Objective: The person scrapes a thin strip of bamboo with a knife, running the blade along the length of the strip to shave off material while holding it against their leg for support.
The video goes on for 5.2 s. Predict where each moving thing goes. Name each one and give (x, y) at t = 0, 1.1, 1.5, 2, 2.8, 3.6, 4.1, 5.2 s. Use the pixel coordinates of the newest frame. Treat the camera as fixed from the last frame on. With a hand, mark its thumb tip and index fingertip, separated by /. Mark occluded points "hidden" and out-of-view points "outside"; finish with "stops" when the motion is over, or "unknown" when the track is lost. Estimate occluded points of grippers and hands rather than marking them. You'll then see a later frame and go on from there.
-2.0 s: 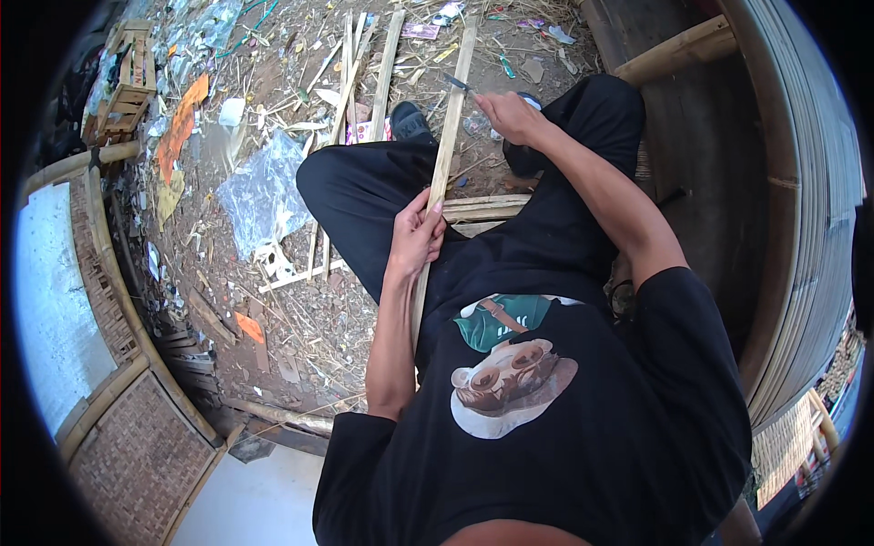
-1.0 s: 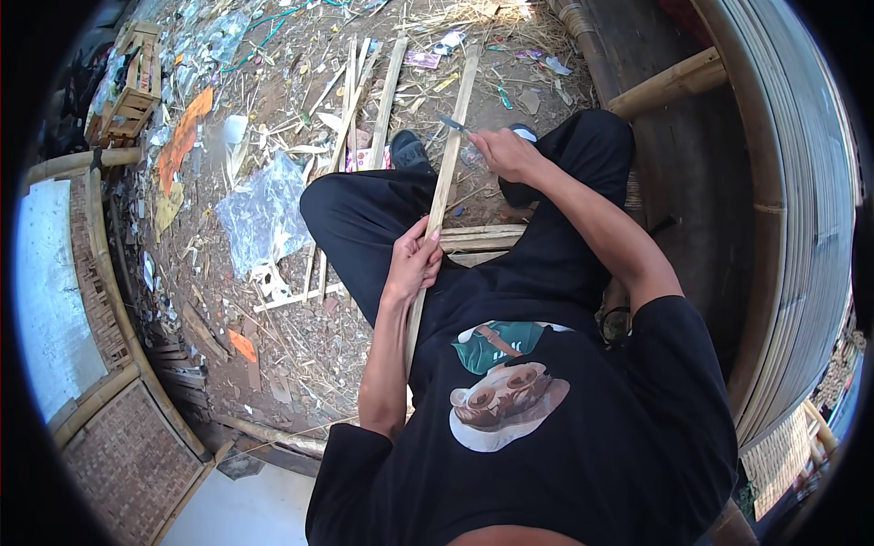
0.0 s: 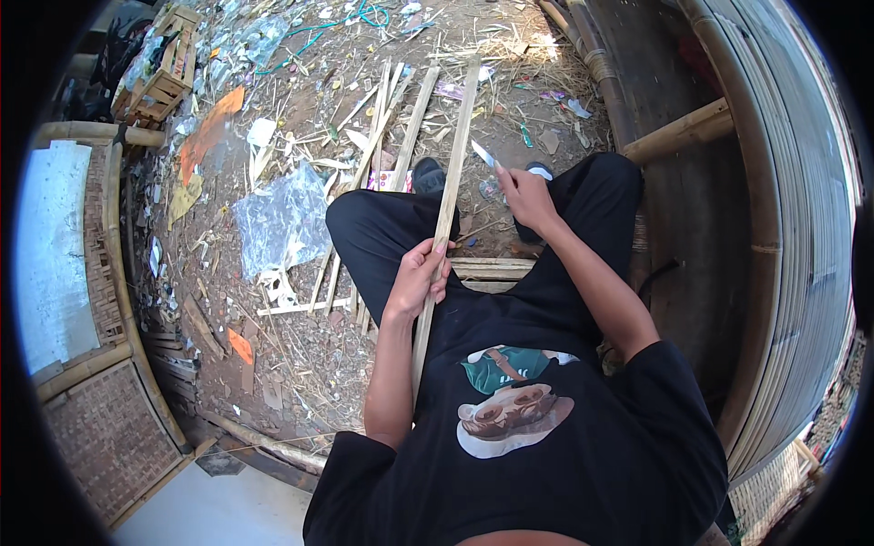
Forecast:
long bamboo strip: (442, 232) (455, 243) (458, 251) (463, 236) (484, 232) (484, 225) (473, 258) (481, 241)
knife with pink handle: (496, 165) (460, 230) (484, 192) (510, 173) (511, 193) (501, 193) (504, 187) (504, 208)
left hand: (443, 240)/(454, 243) (462, 254)/(461, 262) (464, 256)/(460, 264) (465, 237)/(471, 250) (515, 220)/(500, 226) (499, 224)/(500, 231) (479, 274)/(476, 280) (504, 218)/(498, 232)
right hand: (498, 170)/(504, 178) (467, 231)/(478, 241) (485, 193)/(497, 206) (513, 186)/(523, 187) (528, 195)/(531, 198) (516, 190)/(520, 195) (519, 183)/(521, 188) (528, 213)/(527, 211)

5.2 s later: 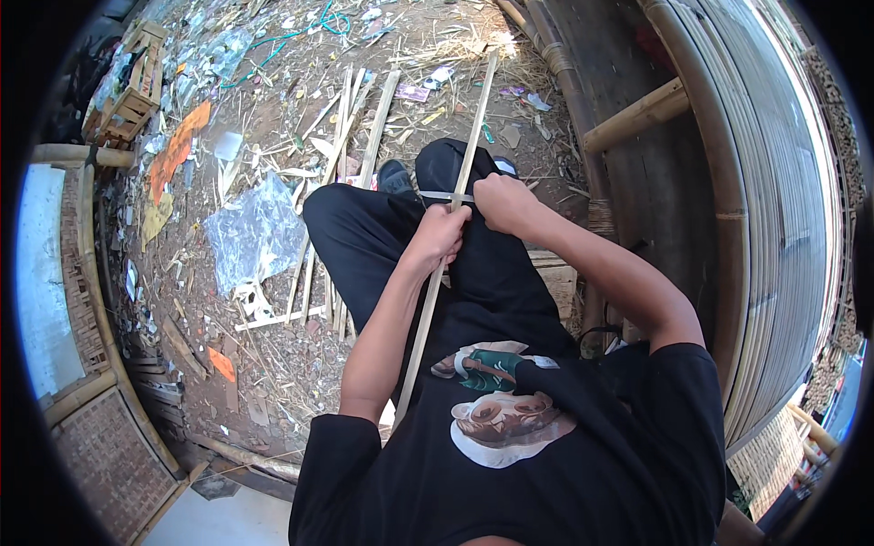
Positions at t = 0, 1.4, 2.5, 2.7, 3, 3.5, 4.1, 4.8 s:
long bamboo strip: (449, 232) (450, 255) (374, 274) (361, 256) (378, 236) (416, 215) (460, 204) (459, 210)
knife with pink handle: (470, 199) (472, 189) (529, 164) (542, 173) (543, 139) (524, 138) (504, 160) (503, 157)
left hand: (470, 208)/(465, 222) (444, 300)/(440, 310) (379, 382)/(375, 392) (382, 341)/(379, 354) (398, 305)/(396, 318) (426, 268)/(423, 286) (455, 236)/(452, 248) (445, 247)/(448, 267)
right hand: (494, 202)/(493, 201) (492, 194)/(490, 189) (513, 180)/(513, 176) (524, 157)/(535, 168) (529, 124)/(533, 143) (514, 125)/(515, 122) (473, 142)/(477, 154) (510, 159)/(517, 166)

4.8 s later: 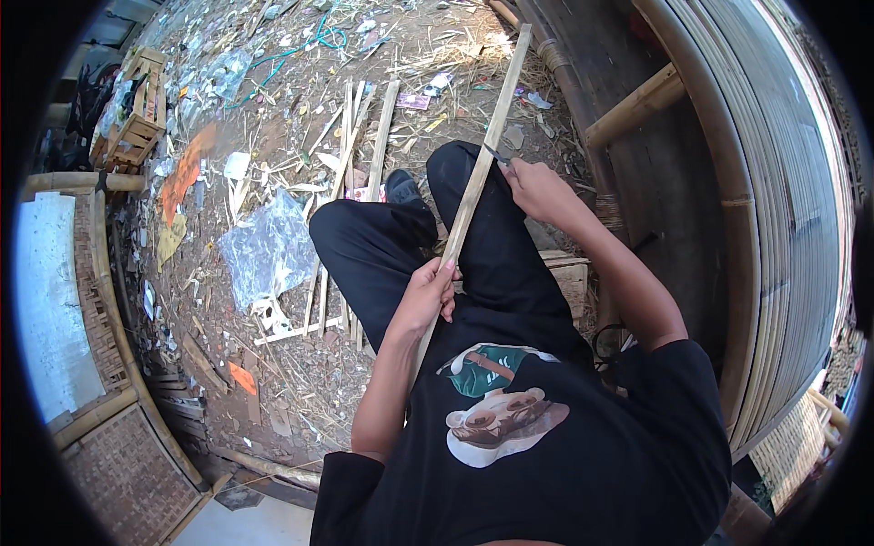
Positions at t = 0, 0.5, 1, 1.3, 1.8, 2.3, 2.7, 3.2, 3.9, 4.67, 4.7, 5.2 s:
long bamboo strip: (463, 218) (460, 222) (461, 214) (455, 225) (460, 223) (454, 236) (453, 239) (462, 224) (463, 229) (461, 228) (462, 227) (453, 248)
knife with pink handle: (504, 162) (487, 196) (473, 172) (477, 199) (470, 202) (468, 193) (485, 194) (499, 178) (469, 207) (475, 206) (477, 205) (476, 197)
left hand: (451, 255)/(456, 275) (464, 229)/(468, 243) (456, 268)/(460, 280) (468, 231)/(464, 246) (475, 214)/(466, 218) (464, 249)/(455, 250) (461, 259)/(457, 253) (477, 230)/(474, 233) (475, 226)/(464, 222) (473, 222)/(461, 216) (473, 222)/(461, 216) (458, 259)/(449, 256)
right hand: (510, 164)/(519, 170) (486, 195)/(506, 198) (459, 178)/(483, 189) (475, 199)/(495, 201) (468, 203)/(491, 205) (471, 194)/(488, 199) (482, 202)/(505, 202) (512, 194)/(515, 187) (485, 203)/(489, 205) (495, 209)/(496, 206) (496, 208)/(497, 205) unknown

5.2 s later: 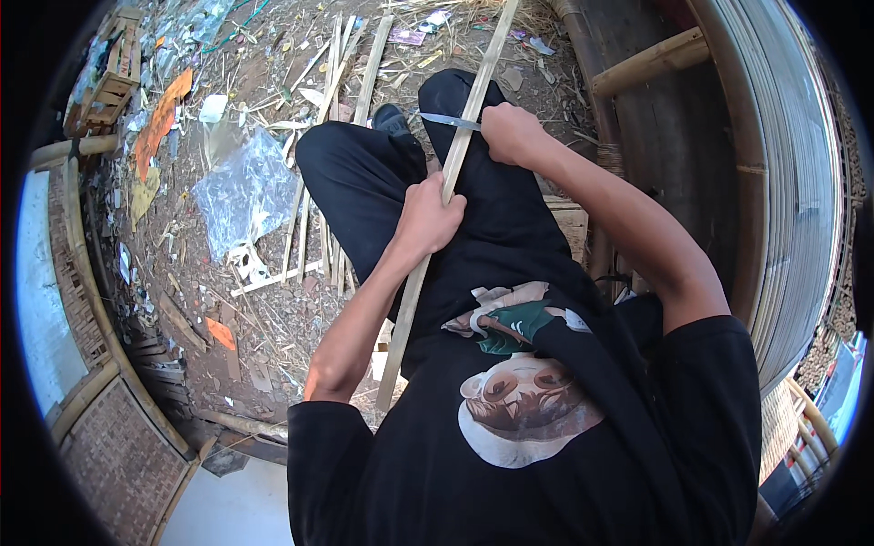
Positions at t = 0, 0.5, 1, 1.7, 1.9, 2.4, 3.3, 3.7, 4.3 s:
long bamboo strip: (449, 180) (435, 218) (451, 205) (359, 181) (375, 166) (410, 173) (460, 143) (450, 158) (442, 180)
knife with pink handle: (475, 128) (474, 120) (520, 86) (511, 84) (557, 70) (555, 50) (496, 81) (483, 90) (447, 172)
left hand: (455, 192)/(444, 189) (437, 252)/(426, 250) (429, 289)/(424, 279) (392, 247)/(381, 246) (403, 251)/(395, 230) (430, 233)/(420, 200) (475, 164)/(476, 151) (451, 175)/(462, 190) (448, 196)/(453, 194)

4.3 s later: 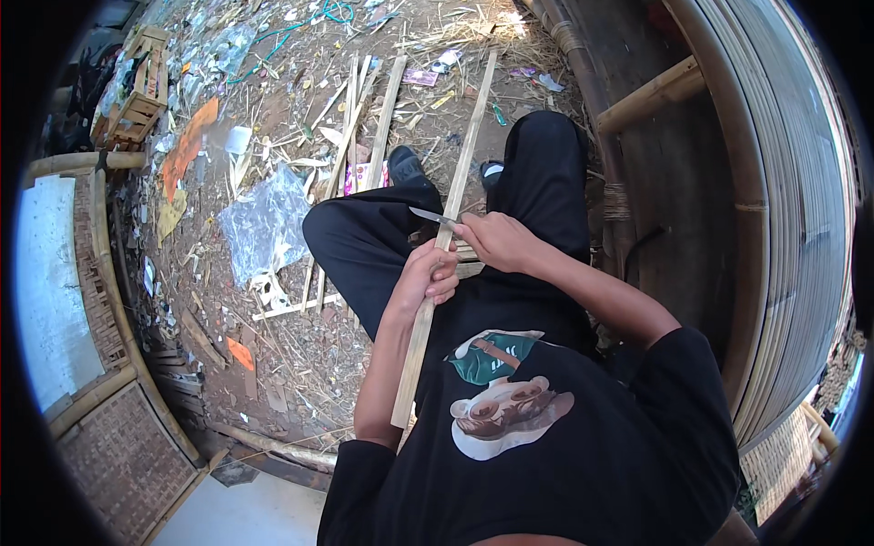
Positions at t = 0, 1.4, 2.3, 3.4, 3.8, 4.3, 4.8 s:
long bamboo strip: (445, 232) (434, 238) (399, 232) (428, 235) (433, 226) (429, 237) (424, 230)
knife with pink handle: (452, 222) (451, 224) (445, 198) (437, 247) (447, 239) (451, 204) (447, 199)
left hand: (451, 247)/(456, 245) (447, 267)/(444, 254) (418, 269)/(412, 252) (446, 261)/(442, 254) (449, 261)/(441, 247) (445, 276)/(434, 265) (437, 286)/(428, 268)
right hand: (459, 225)/(472, 232) (463, 232)/(468, 230) (457, 203)/(461, 204) (452, 258)/(459, 252) (463, 252)/(465, 246) (470, 223)/(473, 214) (466, 204)/(469, 204)

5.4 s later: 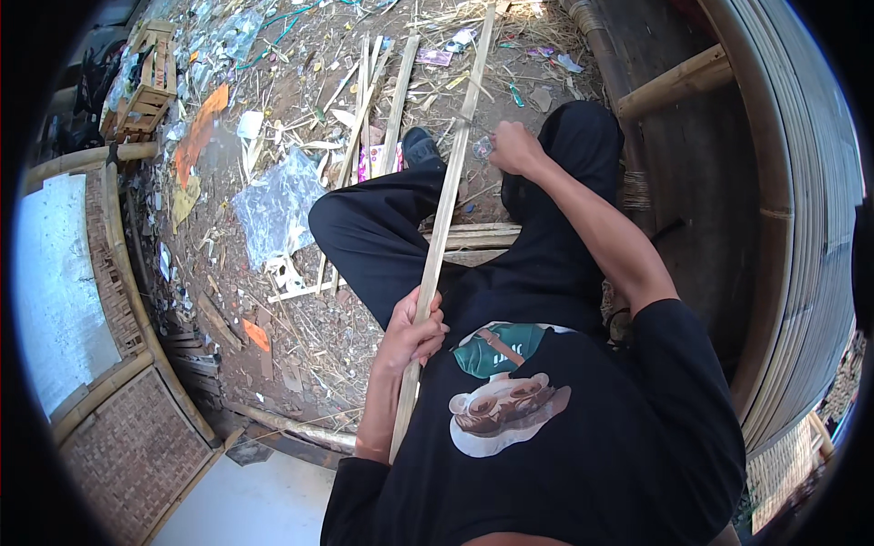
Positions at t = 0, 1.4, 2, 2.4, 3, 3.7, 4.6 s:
long bamboo strip: (441, 229) (429, 251) (439, 254) (442, 251) (443, 243) (448, 248) (454, 244)
knife with pink handle: (488, 132) (444, 217) (460, 228) (464, 227) (454, 231) (457, 240) (462, 245)
left hand: (448, 319)/(437, 300) (416, 254)/(436, 261) (426, 280)/(436, 291) (433, 253)/(453, 262) (441, 242)/(452, 249) (445, 247)/(458, 255) (449, 251)/(460, 258)
right hand: (493, 148)/(496, 144) (448, 216)/(461, 223) (458, 235)/(477, 230) (474, 234)/(482, 229) (472, 242)/(473, 234) (474, 253)/(476, 244) (479, 259)/(478, 248)

